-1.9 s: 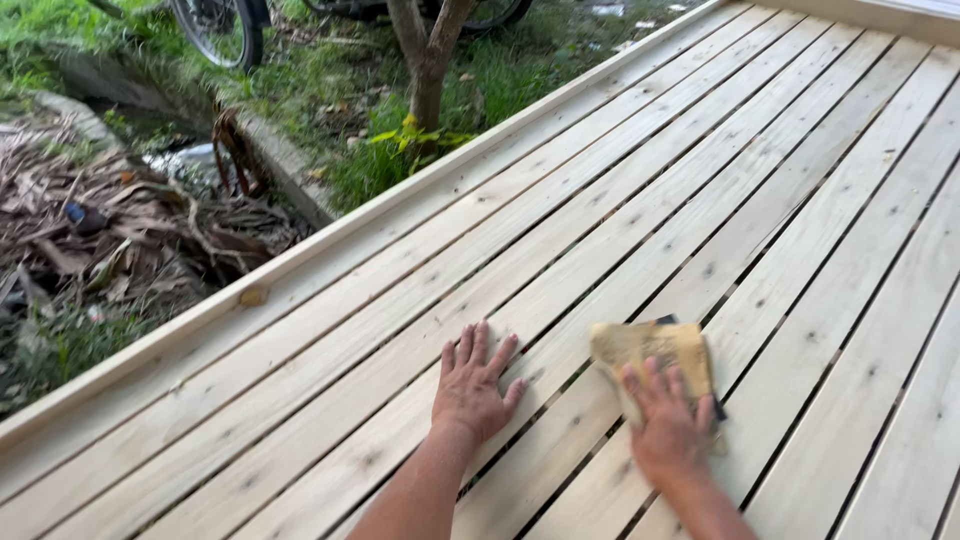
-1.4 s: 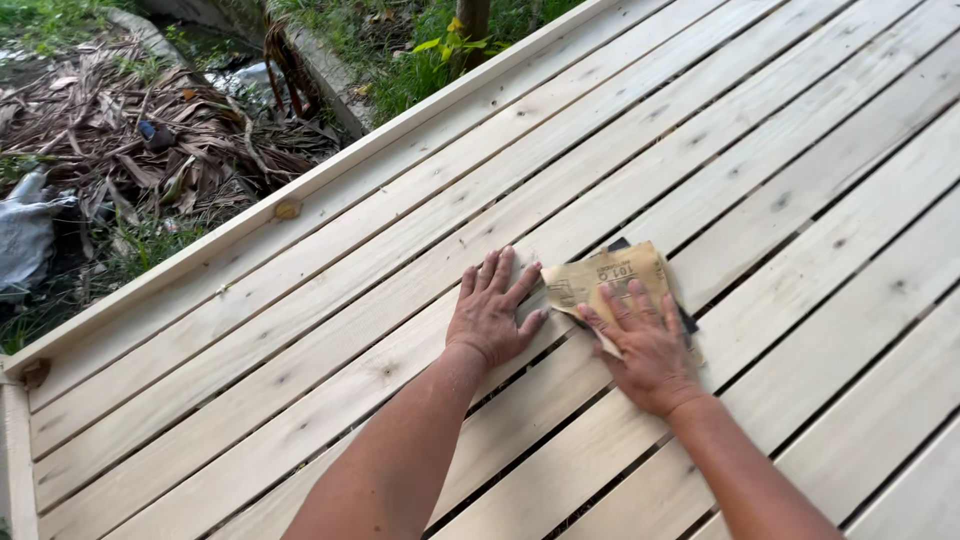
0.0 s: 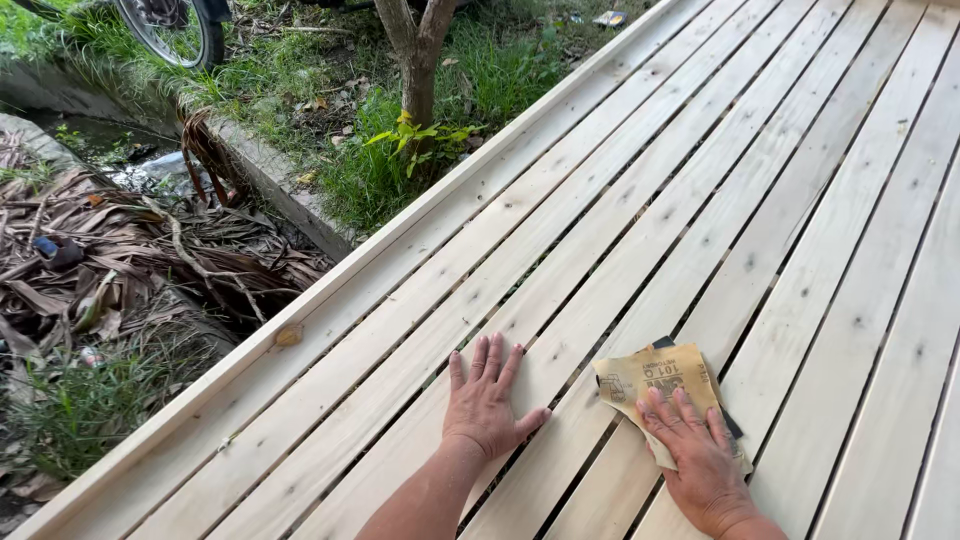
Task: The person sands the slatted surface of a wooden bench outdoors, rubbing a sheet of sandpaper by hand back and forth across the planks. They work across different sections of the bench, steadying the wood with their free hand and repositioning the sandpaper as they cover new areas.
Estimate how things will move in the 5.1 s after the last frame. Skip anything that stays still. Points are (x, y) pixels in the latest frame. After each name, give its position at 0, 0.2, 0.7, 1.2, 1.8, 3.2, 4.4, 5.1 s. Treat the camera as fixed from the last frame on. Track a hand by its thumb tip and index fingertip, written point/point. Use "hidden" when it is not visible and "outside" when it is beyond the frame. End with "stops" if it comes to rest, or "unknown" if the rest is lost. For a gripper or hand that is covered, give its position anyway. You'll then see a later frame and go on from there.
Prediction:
tan sandpaper sheets: (663, 390) (659, 388) (619, 417) (576, 357) (537, 339) (518, 379) (502, 365) (520, 311)
left hand: (547, 415)/(516, 344) (550, 412)/(517, 342) (537, 395)/(517, 340) (513, 387)/(499, 341) (442, 365)/(409, 329) (419, 373)/(413, 330) (417, 369)/(400, 327) (416, 365)/(399, 327)
right hand: (656, 456)/(636, 396) (649, 450)/(636, 395) (602, 471)/(594, 421) (558, 403)/(541, 358) (526, 385)/(507, 344) (521, 429)/(482, 388) (516, 414)/(468, 375) (524, 355)/(487, 324)

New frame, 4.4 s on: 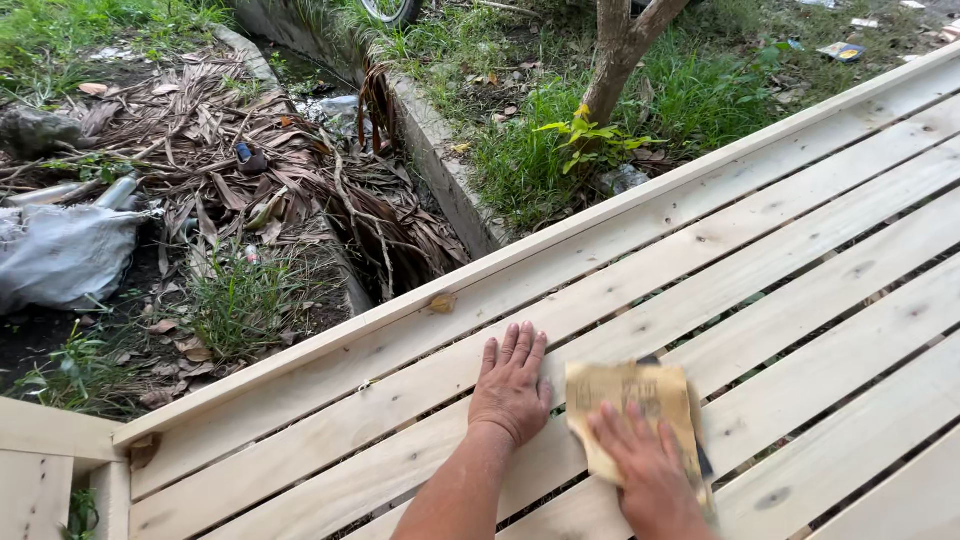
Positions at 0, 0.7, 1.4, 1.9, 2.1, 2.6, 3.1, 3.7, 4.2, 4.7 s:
tan sandpaper sheets: (633, 411) (669, 359) (606, 338) (623, 345) (602, 397) (612, 401) (598, 383) (615, 326) (444, 357) (411, 379)
small yellow-orange leaf: (442, 303) (442, 303) (442, 303) (442, 303) (443, 299) (400, 241) hidden hidden hidden hidden
left hand: (543, 382)/(538, 332) (545, 378)/(537, 332) (544, 372)/(539, 328) (502, 323)/(463, 298) (504, 325)/(459, 301) (536, 299)/(535, 266) (443, 361)/(403, 326) (420, 390)/(412, 347) (353, 389)/(327, 361) (337, 412)/(309, 376)
right hand: (633, 469)/(592, 406) (659, 407)/(625, 359) (597, 390)/(568, 342) (612, 403)/(580, 351) (605, 450)/(565, 395) (610, 454)/(571, 399) (618, 429)/(572, 382) (599, 366)/(575, 331) (461, 398)/(427, 371) (423, 415)/(390, 380)

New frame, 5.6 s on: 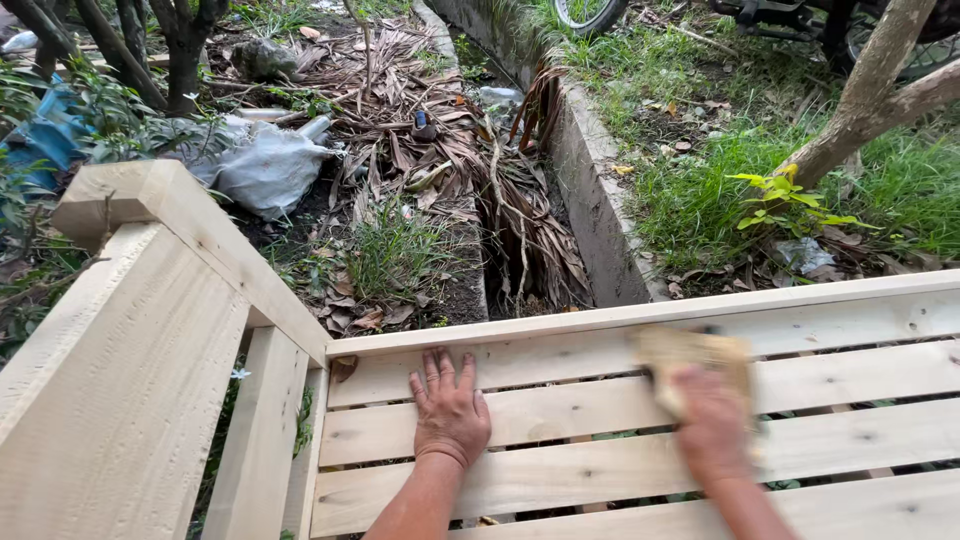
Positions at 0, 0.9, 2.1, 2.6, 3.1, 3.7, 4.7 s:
tan sandpaper sheets: (694, 370) (524, 391) (485, 385) (513, 382) (645, 379) (655, 383) (537, 356)
left hand: (477, 394)/(464, 350) (434, 416)/(398, 376) (432, 422)/(404, 383) (432, 418)/(407, 380) (434, 419)/(407, 379) (396, 374)/(386, 357) (404, 397)/(391, 371)
right hand: (685, 415)/(668, 375) (538, 432)/(513, 393) (494, 436)/(468, 393) (517, 419)/(496, 379) (611, 403)/(603, 377) (627, 412)/(616, 374) (508, 393)/(499, 385)

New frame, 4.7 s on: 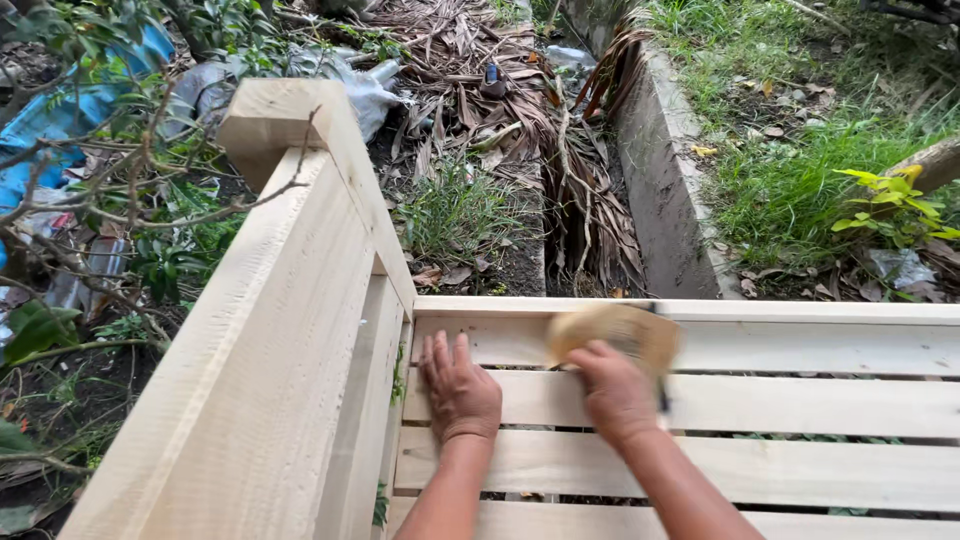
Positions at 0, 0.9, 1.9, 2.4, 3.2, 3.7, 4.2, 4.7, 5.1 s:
tan sandpaper sheets: (617, 339) (643, 329) (650, 326) (682, 326) (670, 326) (653, 326) (669, 330) (638, 329) (663, 325)
right hand: (581, 372)/(572, 363) (628, 371)/(606, 370) (639, 374)/(622, 368) (655, 366)/(659, 357) (650, 372)/(642, 361) (641, 376)/(628, 364) (660, 377)/(642, 369) (648, 373)/(633, 368) (662, 372)/(648, 366)

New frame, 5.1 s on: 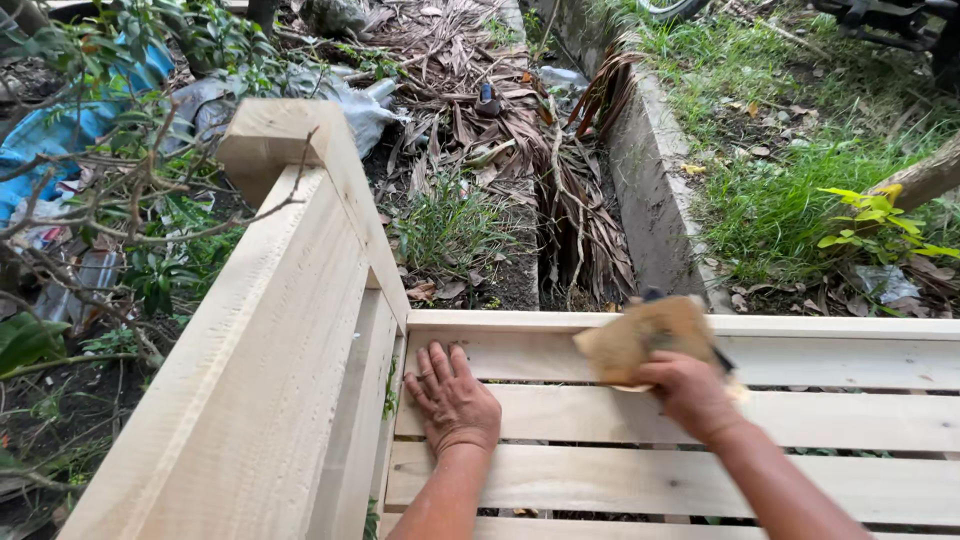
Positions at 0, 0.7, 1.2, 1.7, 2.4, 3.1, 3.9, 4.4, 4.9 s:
tan sandpaper sheets: (653, 341) (589, 342) (578, 339) (534, 341) (594, 337) (640, 338) (529, 339) (559, 341) (649, 343)
left hand: (472, 380)/(450, 346) (475, 379)/(452, 347) (474, 382)/(451, 347) (472, 377)/(450, 344) (472, 382)/(451, 347) (473, 379)/(449, 345) (477, 370)/(449, 344) (471, 377)/(448, 346) (502, 436)/(489, 405)
right hand: (653, 388)/(638, 381) (590, 387)/(576, 385) (580, 387)/(568, 385) (544, 386)/(530, 382) (600, 386)/(586, 380) (626, 382)/(607, 379) (535, 382)/(522, 381) (565, 388)/(551, 383) (645, 390)/(625, 383)

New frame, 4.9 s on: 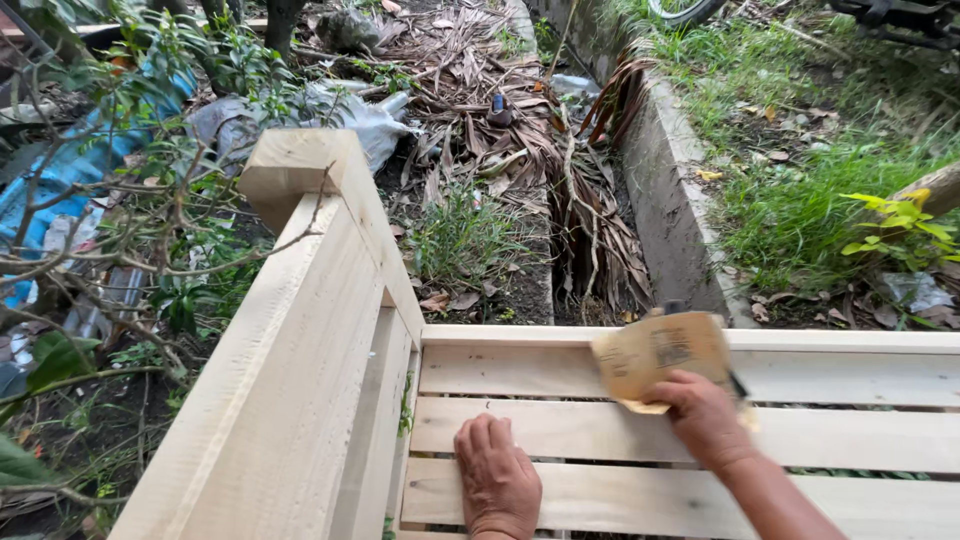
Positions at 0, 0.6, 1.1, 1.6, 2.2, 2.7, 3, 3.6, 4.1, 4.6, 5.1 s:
tan sandpaper sheets: (666, 355) (637, 357) (557, 351) (619, 348) (749, 342) (553, 332) (745, 333) (489, 323) (564, 318) (728, 326) (495, 320)
left hand: (517, 451)/(504, 420) (483, 375)/(482, 363) (504, 325)/(509, 315) (480, 387)/(460, 358) (481, 385)/(462, 355) (476, 386)/(460, 355) (477, 387)/(463, 353) (465, 390)/(432, 356) (471, 389)/(445, 349) (481, 385)/(462, 353) (489, 386)/(465, 365)
right hand: (662, 404)/(641, 397) (625, 406)/(606, 399) (539, 405)/(522, 393) (608, 396)/(594, 380) (704, 375)/(686, 362) (553, 368)/(530, 357) (710, 370)/(685, 353) (464, 358)/(442, 325) (546, 346)/(518, 325) (680, 345)/(666, 324) (465, 336)/(452, 328)

